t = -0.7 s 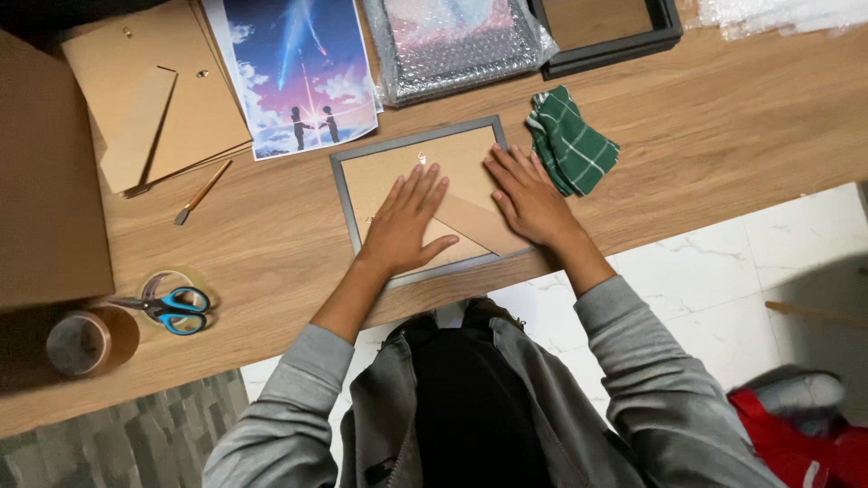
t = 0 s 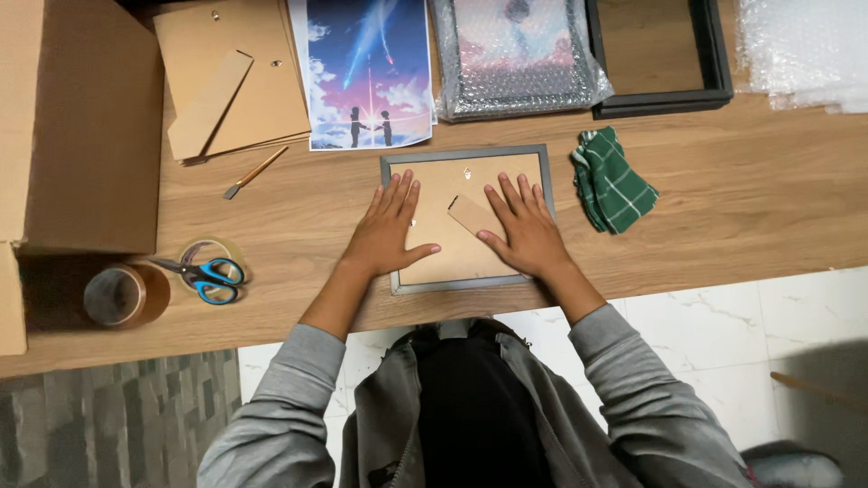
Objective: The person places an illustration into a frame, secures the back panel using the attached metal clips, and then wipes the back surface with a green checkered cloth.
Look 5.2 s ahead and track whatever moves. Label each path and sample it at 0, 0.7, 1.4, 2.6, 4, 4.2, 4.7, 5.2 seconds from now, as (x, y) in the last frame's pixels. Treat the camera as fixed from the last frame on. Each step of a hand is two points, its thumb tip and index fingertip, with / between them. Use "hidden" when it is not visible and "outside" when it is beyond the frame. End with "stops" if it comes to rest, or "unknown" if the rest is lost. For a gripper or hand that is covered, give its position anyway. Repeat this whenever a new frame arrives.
green checkered cloth: (612, 180) (612, 180) (612, 180) (612, 180) (585, 160) (589, 171) (601, 251) (604, 282)
left hand: (441, 251)/(418, 185) (401, 272)/(392, 199) (402, 282)/(390, 201) (400, 281)/(387, 264) (535, 220)/(529, 179) (534, 221)/(528, 181) (535, 222)/(527, 185) (531, 223)/(524, 191)
right hand: (478, 236)/(486, 189) (455, 242)/(463, 180) (413, 275)/(396, 219) (423, 175)/(422, 156) (563, 177)/(544, 145) (568, 191)/(546, 164) (586, 271)/(561, 246) (592, 306)/(566, 281)

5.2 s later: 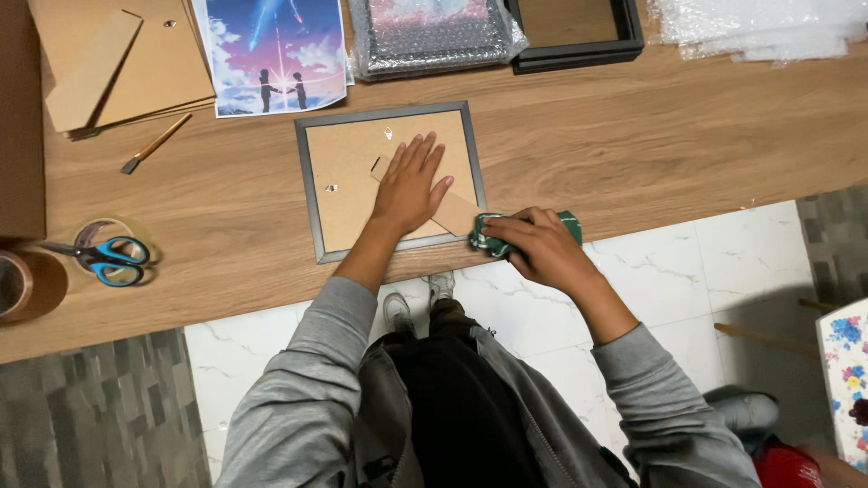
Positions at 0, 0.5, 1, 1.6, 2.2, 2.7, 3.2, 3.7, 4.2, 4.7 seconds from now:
green checkered cloth: (523, 232) (499, 233) (377, 249) (341, 249) (325, 152) (324, 121) (389, 106) (479, 113) (497, 183) (498, 200)
left hand: (451, 179)/(443, 149) (328, 238)/(330, 206) (311, 234)/(326, 213) (285, 232)/(297, 195) (322, 244)/(288, 201) (320, 242)/(316, 201) (321, 242)/(316, 200) (324, 242)/(319, 198) (331, 206)/(323, 205) (310, 182)/(292, 170)
right hand: (514, 258)/(487, 234) (481, 260)/(453, 246) (370, 279)/(338, 271) (346, 278)/(310, 268) (327, 186)/(295, 170) (324, 152)/(291, 133) (384, 136)/(356, 116) (466, 136)/(445, 110) (486, 186)/(467, 157) (470, 149)/(491, 148)

